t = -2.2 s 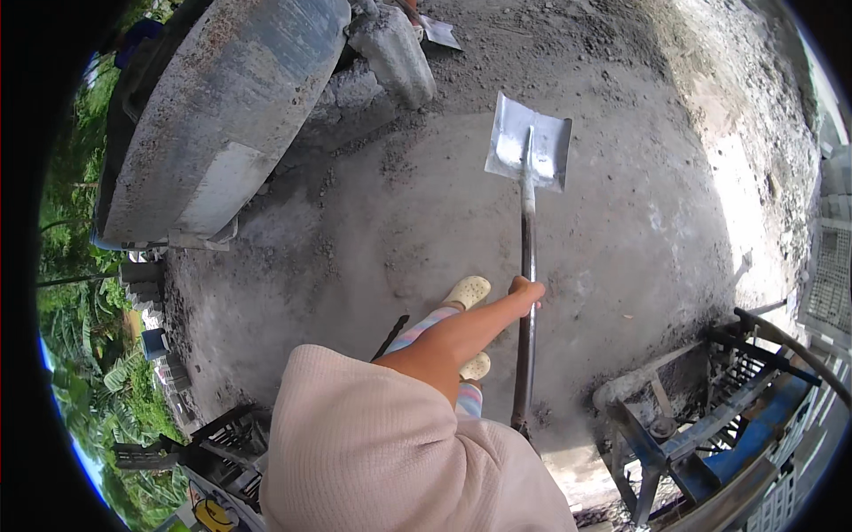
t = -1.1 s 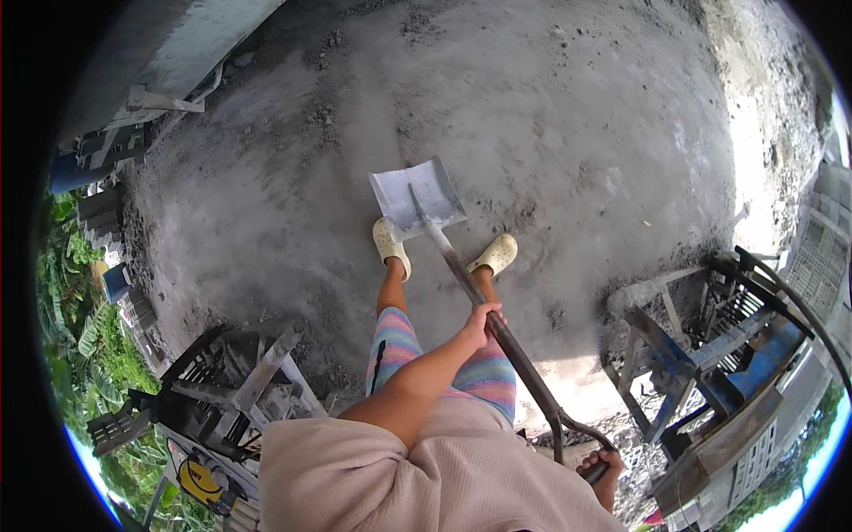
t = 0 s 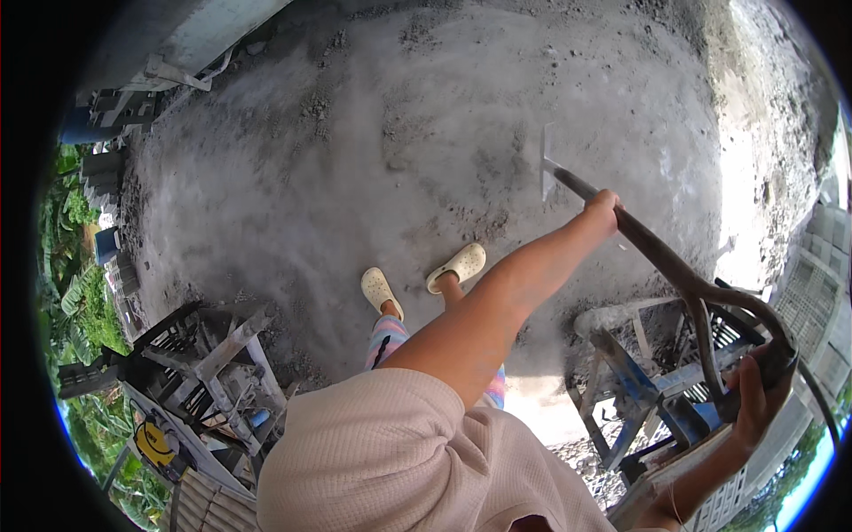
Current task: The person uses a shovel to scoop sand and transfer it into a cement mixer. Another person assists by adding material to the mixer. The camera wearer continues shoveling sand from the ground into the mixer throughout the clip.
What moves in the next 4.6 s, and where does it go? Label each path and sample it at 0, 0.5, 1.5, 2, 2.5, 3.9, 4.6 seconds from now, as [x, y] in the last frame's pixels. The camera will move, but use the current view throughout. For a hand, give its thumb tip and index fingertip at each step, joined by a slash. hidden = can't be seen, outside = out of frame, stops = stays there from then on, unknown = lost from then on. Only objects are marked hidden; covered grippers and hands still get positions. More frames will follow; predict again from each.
metal shovel with D-handle: [631, 229] [572, 245] [533, 282] [356, 324] [336, 309] [327, 132] [344, 170]
left hand: [612, 203]/[607, 204] [591, 240]/[583, 246] [598, 282]/[590, 291] [379, 290]/[372, 298] [359, 309]/[361, 314] [286, 200]/[285, 205] [357, 196]/[354, 201]
right hand: [745, 358]/[764, 334] [728, 476]/[752, 444] outside [447, 486]/[493, 474] [373, 465]/[405, 453] [348, 241]/[347, 242] [368, 309]/[369, 309]

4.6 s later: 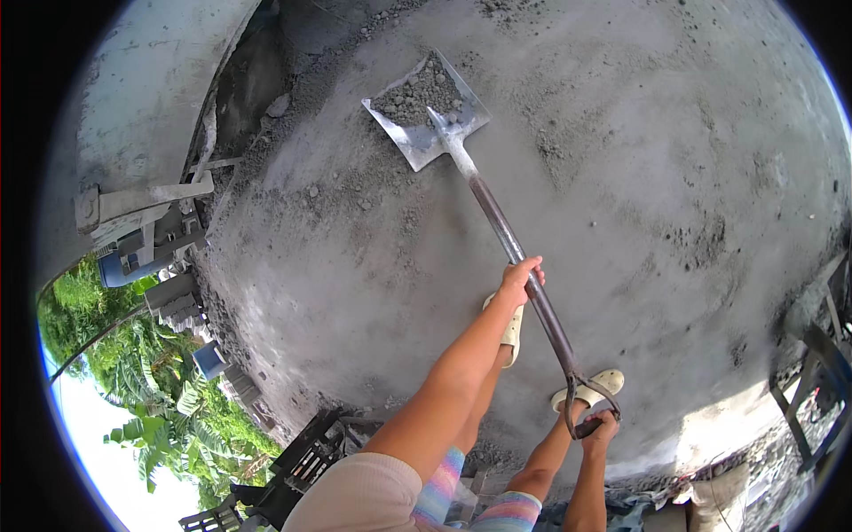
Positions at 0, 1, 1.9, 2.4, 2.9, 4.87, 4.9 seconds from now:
metal shovel with D-handle: [499, 226] [290, 217] [399, 206] [448, 244] [498, 313] hidden hidden
left hand: [538, 260]/[534, 267] [329, 219]/[329, 231] [385, 274]/[384, 280] [447, 272]/[451, 282] [511, 308]/[507, 315] unknown
right hand: [602, 414]/[602, 413] [329, 420]/[341, 417] [487, 328]/[490, 328] [581, 413]/[580, 412] [638, 502]/[636, 504] unknown

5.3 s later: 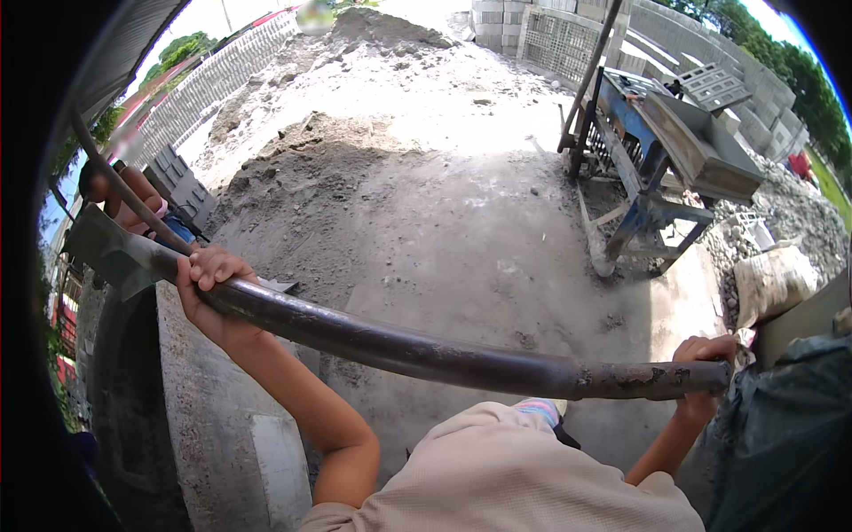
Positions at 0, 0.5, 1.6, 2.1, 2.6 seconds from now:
metal shovel with D-handle: [353, 339] [568, 319] [528, 253] [541, 241] [563, 198]
left hand: [189, 257]/[199, 263] [460, 264]/[464, 278] [475, 258]/[476, 261] [532, 237]/[530, 238] [546, 209]/[545, 209]
right hand: [692, 385]/[704, 360] [713, 367]/[723, 365] [643, 249]/[645, 255] [646, 319]/[644, 326] [644, 218]/[649, 225]

